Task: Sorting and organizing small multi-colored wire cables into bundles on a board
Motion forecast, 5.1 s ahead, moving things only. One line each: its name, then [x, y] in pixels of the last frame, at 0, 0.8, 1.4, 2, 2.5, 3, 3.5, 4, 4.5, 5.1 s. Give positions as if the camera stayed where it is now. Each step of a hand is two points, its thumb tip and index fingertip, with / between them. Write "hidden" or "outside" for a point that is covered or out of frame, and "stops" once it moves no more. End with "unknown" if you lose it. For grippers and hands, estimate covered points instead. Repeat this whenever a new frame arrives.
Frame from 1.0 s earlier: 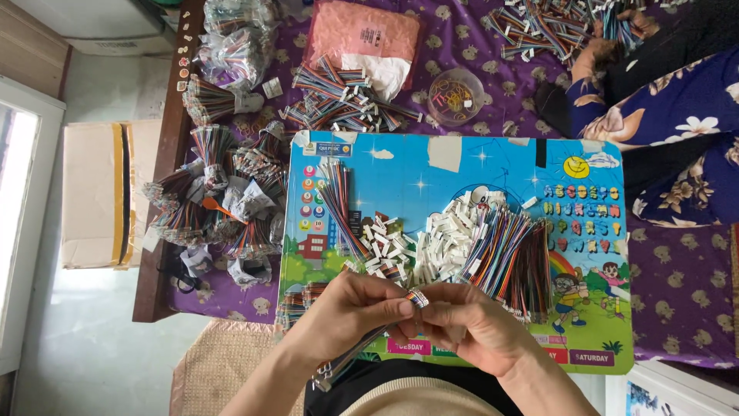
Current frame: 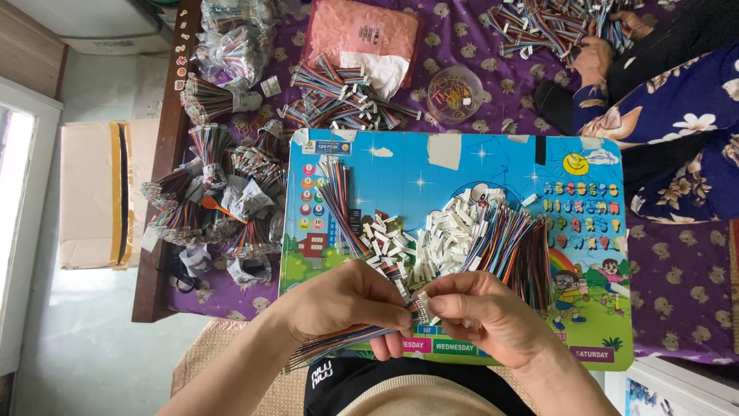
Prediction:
multi-colored wire bundle with white connector: [352, 336] [353, 329] [352, 330] [352, 329] [362, 321] [354, 329] [355, 315] [351, 318] hidden hidden
multi-colored wire bundle: [343, 222] [343, 222] [343, 222] [343, 222] [343, 222] [343, 222] [343, 222] [343, 222] [330, 219] [360, 231]
left hand: [410, 325]/[410, 336] [410, 319]/[402, 331] [410, 313]/[403, 327] [409, 312]/[401, 325] [400, 293]/[383, 312] [400, 302]/[392, 325] [397, 298]/[379, 312] [387, 302]/[382, 313] [328, 231]/[332, 247] [366, 227]/[374, 234]
right hand: [434, 304]/[422, 296] [432, 309]/[423, 299] [426, 305]/[421, 297] [414, 308]/[410, 308] [424, 305]/[414, 297] [412, 307]/[411, 309] [417, 299]/[412, 290] [403, 302]/[397, 295] [416, 278]/[404, 275] [391, 271]/[389, 280]

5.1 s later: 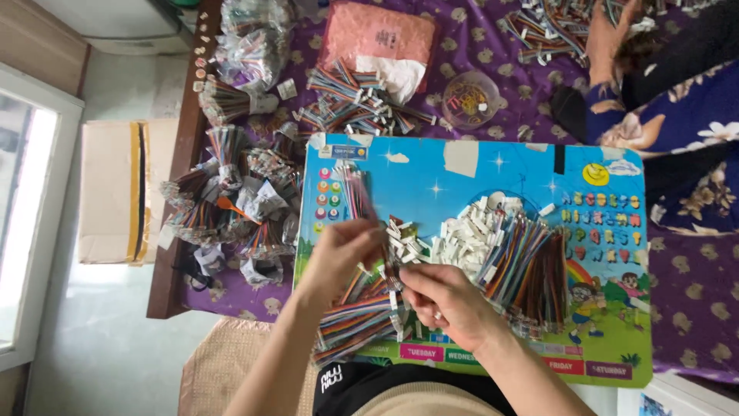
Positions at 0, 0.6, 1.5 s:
multi-colored wire bundle: [378, 240] [391, 252] [420, 327]
left hand: [381, 235]/[389, 242] [383, 224]/[403, 229] [453, 299]/[443, 320]
right hand: [405, 280]/[403, 288] [423, 318]/[420, 329] [459, 268]/[436, 275]

